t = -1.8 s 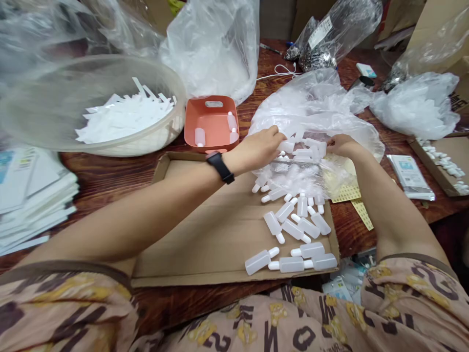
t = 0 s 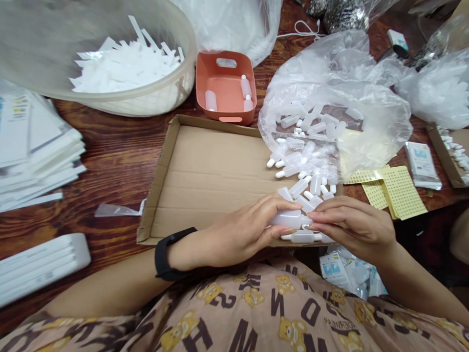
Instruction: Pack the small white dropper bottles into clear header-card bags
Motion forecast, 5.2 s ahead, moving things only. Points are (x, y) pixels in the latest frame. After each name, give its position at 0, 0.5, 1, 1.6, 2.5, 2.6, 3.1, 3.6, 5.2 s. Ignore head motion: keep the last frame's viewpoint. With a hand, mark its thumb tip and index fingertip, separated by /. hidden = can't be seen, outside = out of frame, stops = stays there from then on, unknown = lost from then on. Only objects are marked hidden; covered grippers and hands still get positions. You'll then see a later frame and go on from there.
small translucent dropper bottle: (288, 219) (276, 197) (273, 200) (269, 191) (287, 223) (289, 223) (286, 223) (273, 212) (231, 89)
white bottle cap: hidden hidden hidden (310, 165) (310, 222) (312, 223) (307, 223) (297, 211) (232, 79)
left hand: (287, 231)/(303, 213) (285, 203)/(287, 189) (281, 207)/(284, 193) (276, 199)/(280, 182) (287, 238)/(300, 219) (289, 240)/(302, 220) (287, 237)/(299, 218) (279, 229)/(289, 210) (313, 126)/(313, 116)
right hand: (311, 223)/(305, 222) (318, 129)/(309, 127) (299, 125)/(292, 120) (302, 169)/(296, 154) (310, 234)/(304, 211) (308, 234)/(304, 222) (308, 227)/(306, 234) (291, 225)/(297, 229) unknown

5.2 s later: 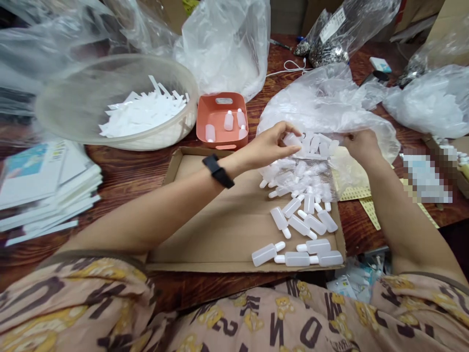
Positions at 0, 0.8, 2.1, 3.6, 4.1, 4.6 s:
small translucent dropper bottle: (292, 141) (285, 225) (260, 218) (268, 235) stops
white bottle cap: hidden hidden (307, 147) (295, 231) (298, 237) (294, 237)
left hand: (298, 149)/(298, 140) (284, 240)/(290, 218) (265, 229)/(260, 217) (263, 254)/(268, 234) (264, 255)/(269, 236) (267, 258)/(273, 237)

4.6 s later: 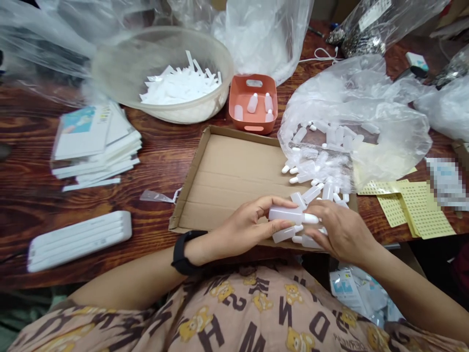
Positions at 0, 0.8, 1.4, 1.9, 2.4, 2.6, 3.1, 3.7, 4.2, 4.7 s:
small translucent dropper bottle: (285, 215) (285, 194) (259, 103) stops
small translucent dropper bottle: hidden hidden hidden hidden hidden hidden (308, 174) (312, 206) (303, 205) (271, 193)
white bottle cap: (311, 219) (306, 199) (254, 95) stops
left hand: (295, 224)/(298, 210) (290, 198)/(300, 185) (309, 134)/(317, 138) (308, 141)/(319, 143) (307, 138)/(306, 127) (308, 135)/(309, 129) (327, 168)/(319, 170) (323, 202)/(319, 200) (312, 200)/(308, 199) (279, 189)/(272, 192)
right hand: (307, 224)/(310, 228) (309, 199)/(308, 219) (350, 141)/(349, 133) (355, 135)/(356, 136) (353, 136)/(349, 132) (359, 133)/(354, 126) (337, 207)/(340, 204) (333, 224)/(343, 245) (320, 221)/(323, 239) (330, 137)/(317, 135)

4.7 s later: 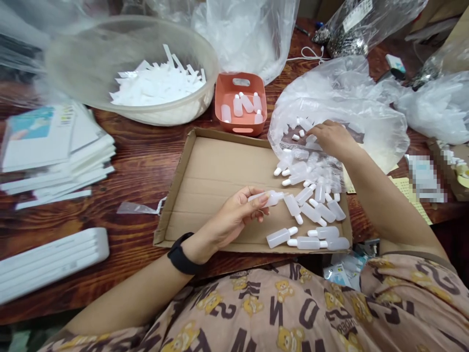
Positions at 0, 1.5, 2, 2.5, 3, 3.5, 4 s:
small translucent dropper bottle: (265, 199) (284, 231) (285, 231) (285, 227) (288, 225) (241, 112) (241, 120)
white bottle cap: hidden (307, 228) (310, 231) (311, 228) (310, 225) (258, 109) (235, 114)
left hand: (273, 196)/(265, 198) (290, 242)/(295, 226) (295, 238)/(295, 224) (298, 235)/(298, 222) (299, 238)/(302, 222) (253, 115)/(252, 103) (295, 130)/(301, 136)
right hand: (319, 138)/(306, 136) (309, 231)/(301, 218) (313, 230)/(313, 240) (307, 237)/(306, 235) (312, 229)/(315, 237) (339, 140)/(336, 152) (330, 140)/(324, 139)

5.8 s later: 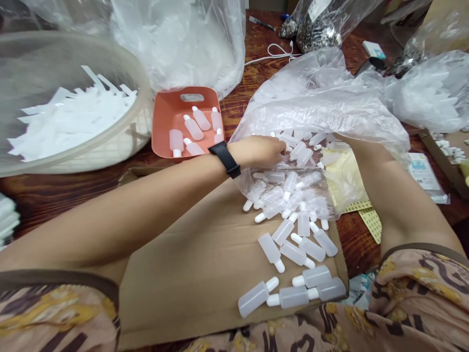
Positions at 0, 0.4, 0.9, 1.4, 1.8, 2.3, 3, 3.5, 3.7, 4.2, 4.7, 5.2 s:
small translucent dropper bottle: hidden hidden (282, 220) (270, 288) (275, 316) (275, 307) (223, 255) (230, 265) (234, 267) (246, 276) (243, 274) (252, 295)
white bottle cap: hidden hidden hidden hidden hidden hidden hidden hidden hidden hidden (322, 136) (298, 290)
left hand: (280, 158)/(281, 158) (279, 166)/(277, 163) (298, 225)/(297, 207) (282, 306)/(284, 277) (284, 335)/(290, 302) (280, 324)/(284, 291) (235, 256)/(231, 231) (242, 275)/(245, 249) (247, 278)/(251, 250) (263, 288)/(260, 258) (259, 285)/(258, 255) (266, 314)/(272, 272)

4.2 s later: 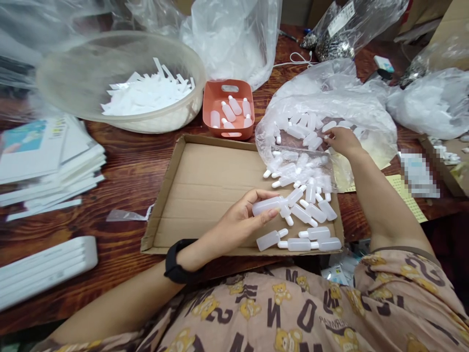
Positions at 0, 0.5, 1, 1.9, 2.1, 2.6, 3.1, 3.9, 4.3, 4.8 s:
small translucent dropper bottle: (267, 205) (265, 204) (273, 212) (275, 222) (278, 225) (282, 229) (280, 231) (280, 234) (273, 227) (274, 226)
white bottle cap: hidden (330, 129) (306, 205) (310, 220) (307, 225) (304, 226) (303, 228) (300, 231) (295, 226) (294, 225)
left hand: (281, 209)/(277, 199) (278, 207)/(275, 197) (284, 218)/(286, 203) (281, 234)/(288, 217) (283, 238)/(290, 219) (285, 240)/(293, 223) (285, 244)/(292, 225) (282, 245)/(293, 228) (279, 236)/(284, 220) (278, 237)/(284, 223)
right hand: (326, 139)/(323, 134) (331, 134)/(326, 131) (307, 216)/(303, 204) (312, 230)/(308, 235) (310, 233)/(307, 238) (305, 232)/(300, 226) (298, 235)/(296, 235) (298, 235)/(298, 242) (295, 233)/(297, 235) (289, 229)/(294, 237)

